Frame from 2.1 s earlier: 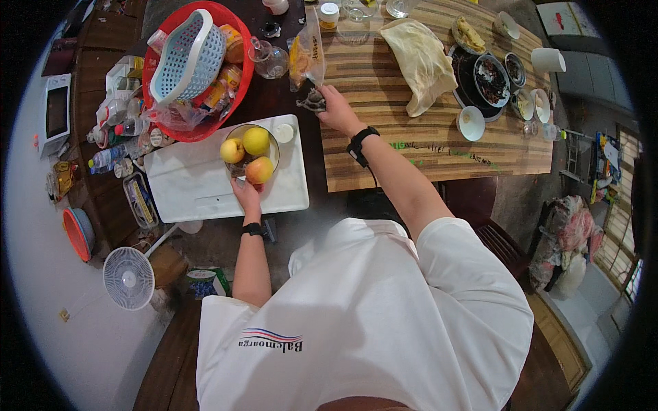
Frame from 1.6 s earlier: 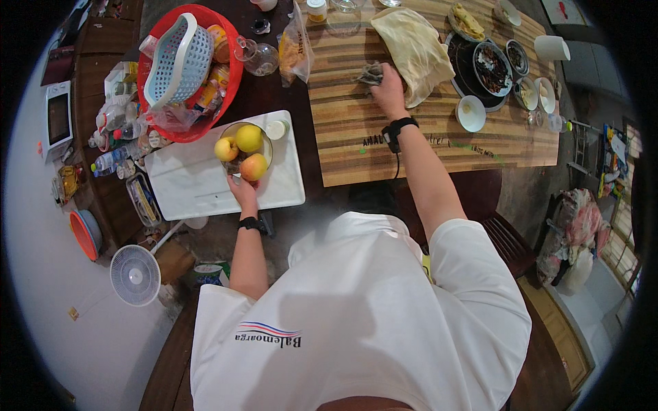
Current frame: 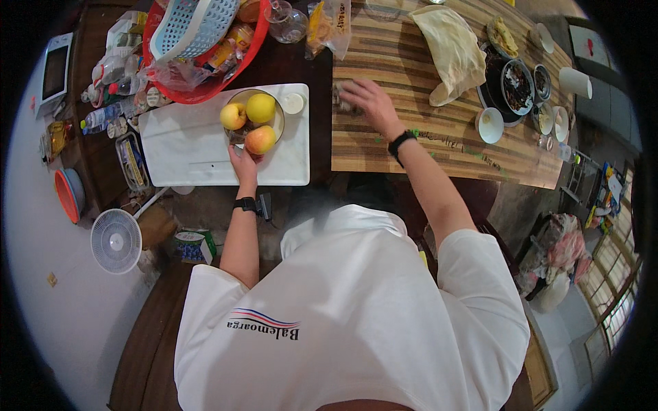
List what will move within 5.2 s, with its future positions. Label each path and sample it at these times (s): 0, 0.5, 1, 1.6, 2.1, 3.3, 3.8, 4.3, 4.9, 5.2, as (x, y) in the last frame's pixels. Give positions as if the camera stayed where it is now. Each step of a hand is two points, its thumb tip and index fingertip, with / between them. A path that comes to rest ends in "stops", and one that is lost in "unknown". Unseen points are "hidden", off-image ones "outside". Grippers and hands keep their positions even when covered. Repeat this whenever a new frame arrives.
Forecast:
gray cleaning rag: (344, 98) (349, 59) (338, 116) (336, 144) (340, 71) (337, 165) (379, 160) (436, 156) (384, 155) (336, 158)
left hand: (246, 143)/(236, 139) (246, 142)/(237, 138) (246, 140)/(238, 137) (248, 142)/(239, 138) (249, 140)/(238, 137) (250, 132)/(242, 126) stops
right hand: (360, 107)/(343, 93) (363, 67)/(346, 53) (353, 127)/(336, 119) (352, 151)/(335, 143) (350, 84)/(336, 68) (348, 178)/(334, 167) (388, 174)/(382, 158) (435, 168)/(440, 153) (386, 171)/(385, 155) (347, 170)/(336, 157)

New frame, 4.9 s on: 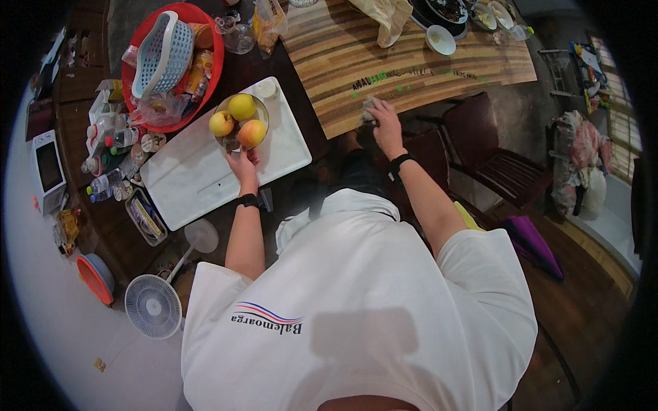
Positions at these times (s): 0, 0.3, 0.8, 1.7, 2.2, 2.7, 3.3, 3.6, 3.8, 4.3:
gray cleaning rag: (369, 111) (328, 131) (387, 98) (356, 100) (325, 115) (395, 85) (401, 83) (352, 94) (333, 98) (365, 84)
left hand: (244, 143)/(234, 144) (244, 144)/(234, 145) (241, 147)/(232, 146) (243, 144)/(233, 145) (243, 146)/(233, 147) (237, 160)/(225, 162) (244, 152)/(244, 154) (247, 148)/(248, 152) (246, 148)/(247, 152) (240, 151)/(242, 153)
right hand: (378, 126)/(370, 110) (343, 138)/(328, 130) (398, 110)/(387, 93) (364, 112)/(355, 97) (337, 122)/(324, 110) (402, 97)/(396, 78) (406, 93)/(403, 77) (360, 104)/(351, 89) (343, 111)/(331, 96) (375, 93)/(367, 76)

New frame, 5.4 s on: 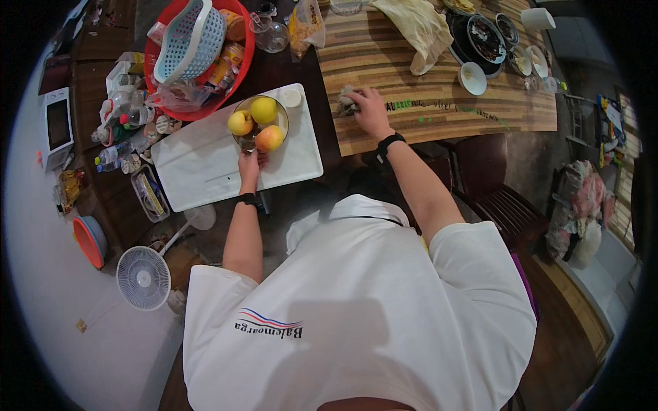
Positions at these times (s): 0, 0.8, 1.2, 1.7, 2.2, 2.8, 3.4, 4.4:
gray cleaning rag: (350, 101) (368, 101) (341, 155) (335, 134) (333, 129) (339, 154) (323, 93) (329, 112)
right hand: (361, 110)/(351, 94) (377, 113)/(366, 98) (348, 156)/(339, 155) (338, 131)/(334, 132) (334, 130)/(336, 129) (342, 152)/(342, 151) (328, 91)/(326, 90) (331, 108)/(331, 108)

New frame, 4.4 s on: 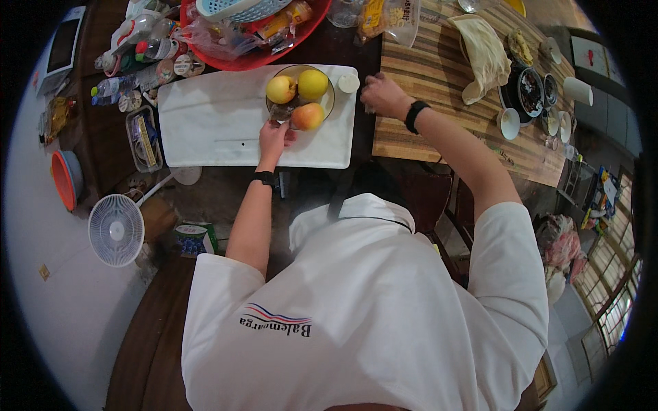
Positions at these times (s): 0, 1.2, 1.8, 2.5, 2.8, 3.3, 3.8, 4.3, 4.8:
gray cleaning rag: (369, 105) (381, 138) (386, 116) (408, 37) (404, 48) (385, 105) (383, 138) (389, 129) (390, 88)
right hand: (373, 101)/(372, 101) (393, 152)/(378, 137) (400, 125)/(386, 106) (413, 38)/(404, 23) (411, 52)/(399, 35) (397, 116)/(385, 97) (391, 149)/(384, 129) (397, 143)/(388, 123) (400, 100)/(389, 79)

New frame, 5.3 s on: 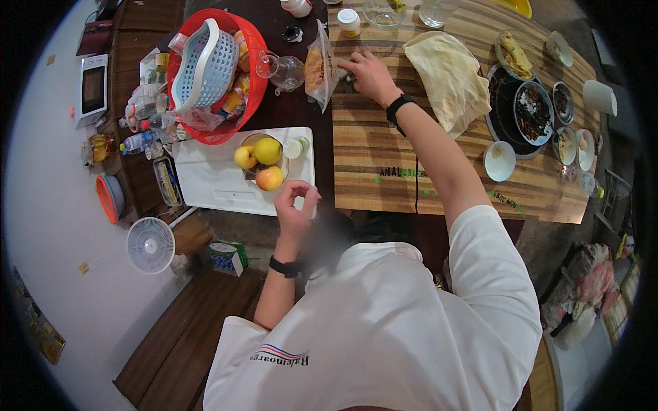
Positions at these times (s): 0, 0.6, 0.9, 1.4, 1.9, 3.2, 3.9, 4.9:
gray cleaning rag: (351, 77) (345, 79) (366, 117) (392, 161) (389, 160) (405, 186) (397, 150) (381, 121)
white-capped pill bottle with yellow label: (349, 23) (349, 23) (349, 23) (349, 23) (345, 25) (351, 161) (326, 177) (330, 202)
left hand: (313, 189)/(309, 190) (358, 141)/(352, 133) (370, 116)/(358, 98) (374, 65)/(339, 53) (359, 37)/(324, 28) (365, 170)/(352, 141) (347, 184)/(330, 157) (351, 205)/(339, 175)
right hand: (357, 80)/(341, 65) (357, 87)/(343, 74) (375, 132)/(363, 115) (398, 174)/(389, 155) (398, 174)/(387, 156) (414, 199)/(405, 184) (411, 157)/(400, 141) (395, 134)/(380, 118)

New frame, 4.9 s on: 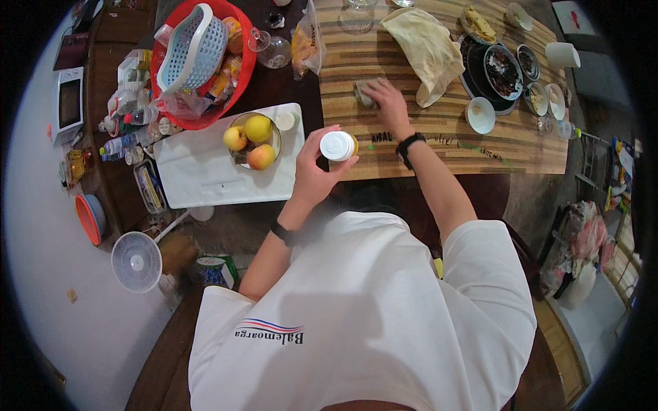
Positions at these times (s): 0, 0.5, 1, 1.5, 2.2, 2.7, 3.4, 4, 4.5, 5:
gray cleaning rag: (365, 92) (372, 130) (347, 56) (338, 34) (352, 59) (337, 47) (360, 54) (367, 65) (338, 50) (341, 53)
white-capped pill bottle with yellow label: (339, 146) (330, 137) (320, 123) (316, 132) (322, 145) (324, 134) (319, 136) (328, 140) (330, 142) (321, 141)
left hand: (354, 159)/(340, 130) (346, 151)/(332, 124) (338, 141)/(320, 117) (336, 147)/(316, 122) (339, 158)/(323, 132) (342, 150)/(324, 124) (338, 151)/(319, 125) (346, 156)/(329, 129) (349, 157)/(331, 133) (340, 156)/(321, 130)
right hand: (380, 104)/(364, 89) (384, 139)/(371, 123) (360, 64)/(349, 47) (350, 39)/(338, 26) (356, 92)/(344, 65) (344, 55)/(333, 38) (367, 61)/(367, 51) (366, 67)/(365, 56) (351, 53)/(339, 40) (357, 62)/(341, 46)

